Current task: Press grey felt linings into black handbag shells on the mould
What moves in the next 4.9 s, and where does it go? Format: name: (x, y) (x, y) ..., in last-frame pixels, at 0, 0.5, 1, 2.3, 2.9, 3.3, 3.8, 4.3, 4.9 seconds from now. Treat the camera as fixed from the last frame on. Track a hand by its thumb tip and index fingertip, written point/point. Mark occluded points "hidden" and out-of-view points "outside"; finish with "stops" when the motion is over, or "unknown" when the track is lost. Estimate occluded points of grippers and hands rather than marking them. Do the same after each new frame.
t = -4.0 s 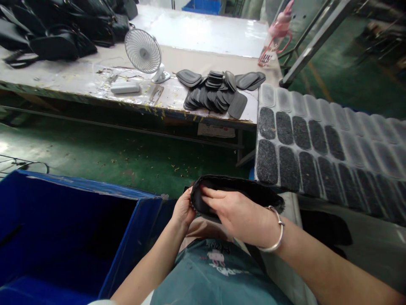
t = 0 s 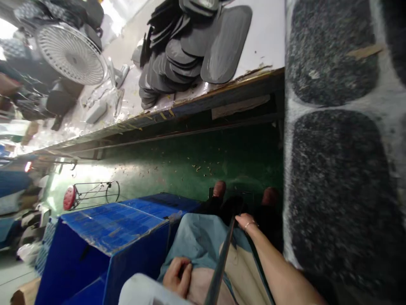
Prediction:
black handbag shell: (233, 208) (229, 240) (220, 303) outside outside outside hidden outside outside

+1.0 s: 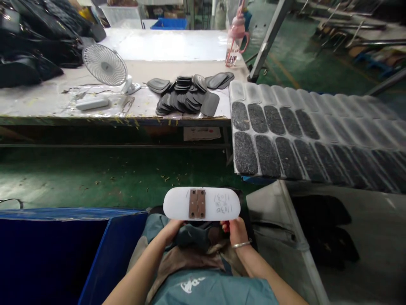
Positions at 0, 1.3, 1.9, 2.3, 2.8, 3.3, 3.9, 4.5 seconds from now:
black handbag shell: (206, 225) (202, 212) (193, 206) (221, 207) (220, 204) (207, 198) (214, 200) (217, 194)
right hand: (226, 215)/(220, 224) (239, 202)/(235, 195) (225, 196)/(218, 182) (266, 216)/(254, 205) (263, 206)/(251, 196) (253, 198)/(242, 182) (256, 202)/(246, 189) (205, 214)/(185, 203)

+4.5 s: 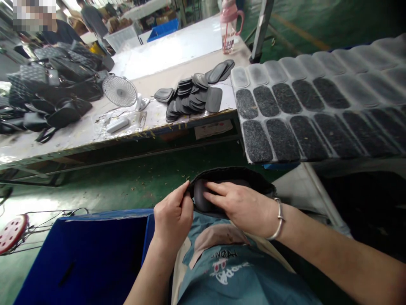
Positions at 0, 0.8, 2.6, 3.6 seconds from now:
black handbag shell: (230, 185) (225, 190) (224, 192) (221, 195)
left hand: (188, 193)/(190, 182) (182, 198)/(186, 191) (184, 197)/(181, 191) (189, 195)/(190, 200)
right hand: (222, 204)/(203, 196) (201, 202)/(199, 200) (195, 204)/(193, 202) (263, 186)/(265, 193)

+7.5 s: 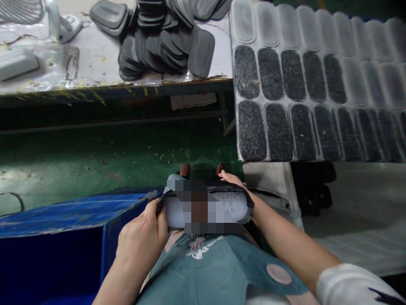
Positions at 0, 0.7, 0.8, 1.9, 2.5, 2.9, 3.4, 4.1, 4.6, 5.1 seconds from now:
left hand: (162, 210)/(159, 203) (183, 235)/(193, 236) (184, 238)/(193, 238) (158, 216)/(154, 231) (159, 217)/(156, 224) (174, 198)/(181, 186) (178, 195)/(182, 189) (160, 216)/(163, 221) (157, 214)/(161, 218) (155, 219)/(161, 216)
right hand: (225, 168)/(221, 177) (238, 229)/(228, 229) (238, 229)/(229, 230) (244, 202)/(251, 214) (243, 202)/(252, 209) (233, 192)/(225, 181) (235, 190)/(228, 181) (248, 204)/(256, 216) stops

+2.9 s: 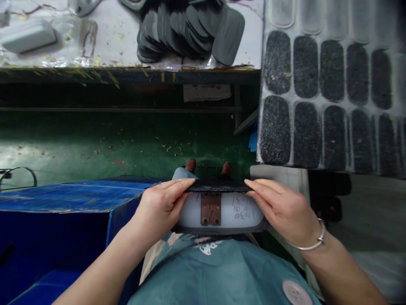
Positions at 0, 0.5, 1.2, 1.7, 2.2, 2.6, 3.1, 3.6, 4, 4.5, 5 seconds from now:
left hand: (188, 193)/(196, 182) (192, 191)/(195, 184) (170, 210)/(172, 215) (168, 208)/(170, 212) (166, 213)/(171, 210) (165, 211)/(171, 214) (161, 210)/(172, 210) (171, 208)/(171, 206) (171, 207)/(173, 203) (179, 199)/(180, 181) (198, 195)/(203, 178)
right hand: (253, 194)/(244, 181) (254, 193)/(247, 182) (266, 210)/(274, 223) (266, 208)/(272, 220) (264, 210)/(272, 221) (264, 211)/(271, 220) (263, 211)/(272, 221) (267, 207)/(271, 219) (263, 210)/(269, 218) (255, 193)/(250, 187) (236, 196)/(233, 177)

